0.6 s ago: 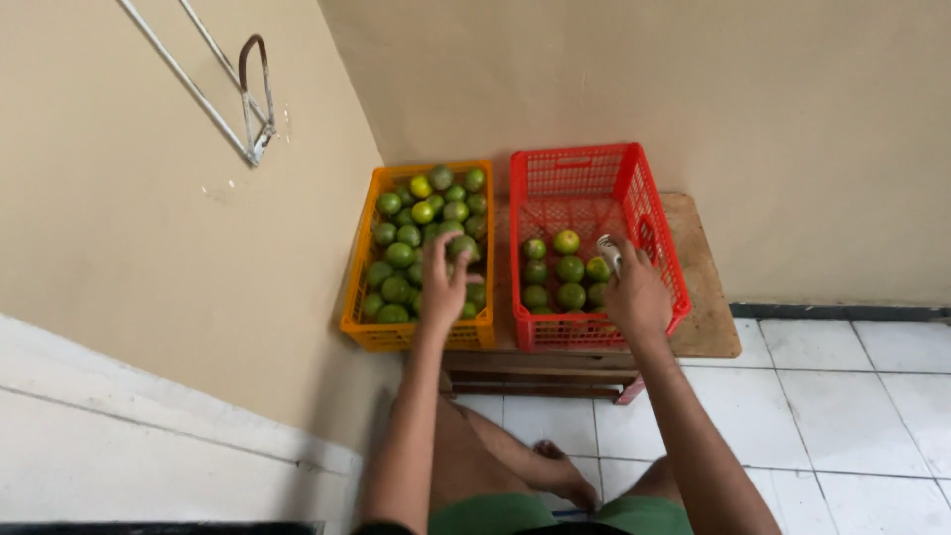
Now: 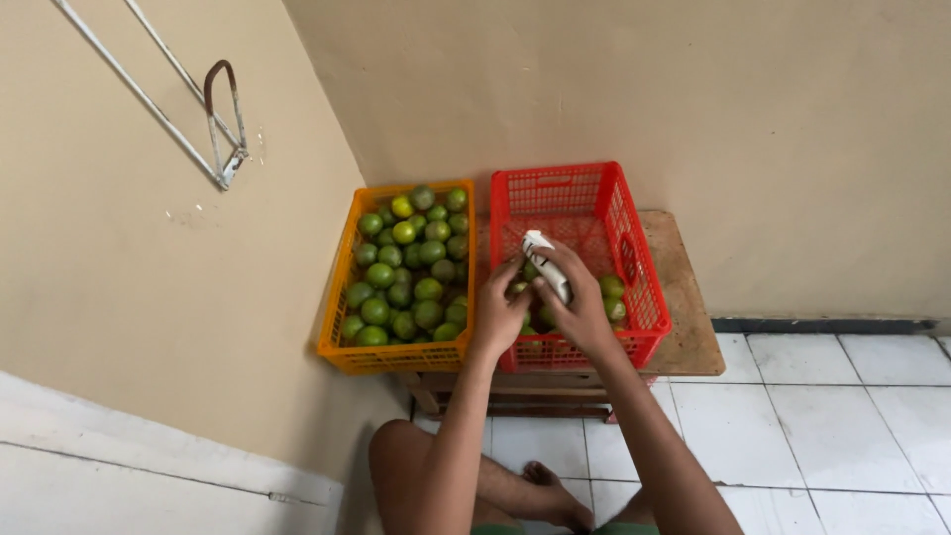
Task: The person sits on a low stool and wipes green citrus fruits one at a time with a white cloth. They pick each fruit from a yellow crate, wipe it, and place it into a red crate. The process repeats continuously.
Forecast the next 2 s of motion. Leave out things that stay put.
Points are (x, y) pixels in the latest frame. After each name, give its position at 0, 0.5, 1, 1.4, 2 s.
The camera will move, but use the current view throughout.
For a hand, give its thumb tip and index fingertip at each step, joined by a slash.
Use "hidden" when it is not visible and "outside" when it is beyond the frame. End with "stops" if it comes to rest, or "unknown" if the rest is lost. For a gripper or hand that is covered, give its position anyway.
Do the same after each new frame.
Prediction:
right hand: (537, 279)/(533, 248) (538, 271)/(534, 239) (529, 278)/(524, 247) (541, 275)/(537, 247) (540, 285)/(523, 266)

